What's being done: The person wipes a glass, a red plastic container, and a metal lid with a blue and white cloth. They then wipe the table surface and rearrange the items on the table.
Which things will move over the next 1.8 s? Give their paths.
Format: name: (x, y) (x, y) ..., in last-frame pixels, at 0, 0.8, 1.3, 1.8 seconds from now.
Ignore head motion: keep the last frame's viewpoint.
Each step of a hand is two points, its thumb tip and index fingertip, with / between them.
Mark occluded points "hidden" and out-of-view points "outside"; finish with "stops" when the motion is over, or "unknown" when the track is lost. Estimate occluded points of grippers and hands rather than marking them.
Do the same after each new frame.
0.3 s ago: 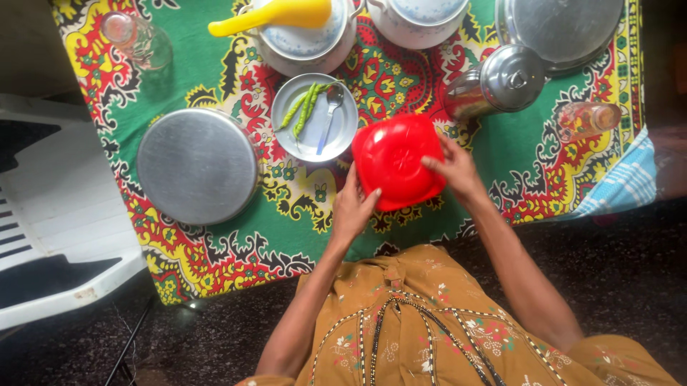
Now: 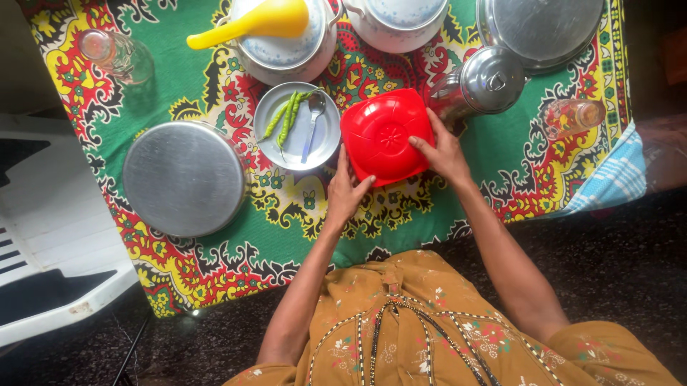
red plastic container: (389, 136) (415, 118) (442, 99) (435, 108)
tall steel canister with lid: (480, 85) (488, 90) (492, 168) (398, 225)
left hand: (374, 177)/(341, 141) (397, 169)/(391, 135) (406, 151)/(397, 118) (294, 164)/(292, 165)
right hand: (412, 139)/(429, 108) (495, 124)/(490, 70) (506, 209)/(488, 157) (414, 258)/(384, 239)

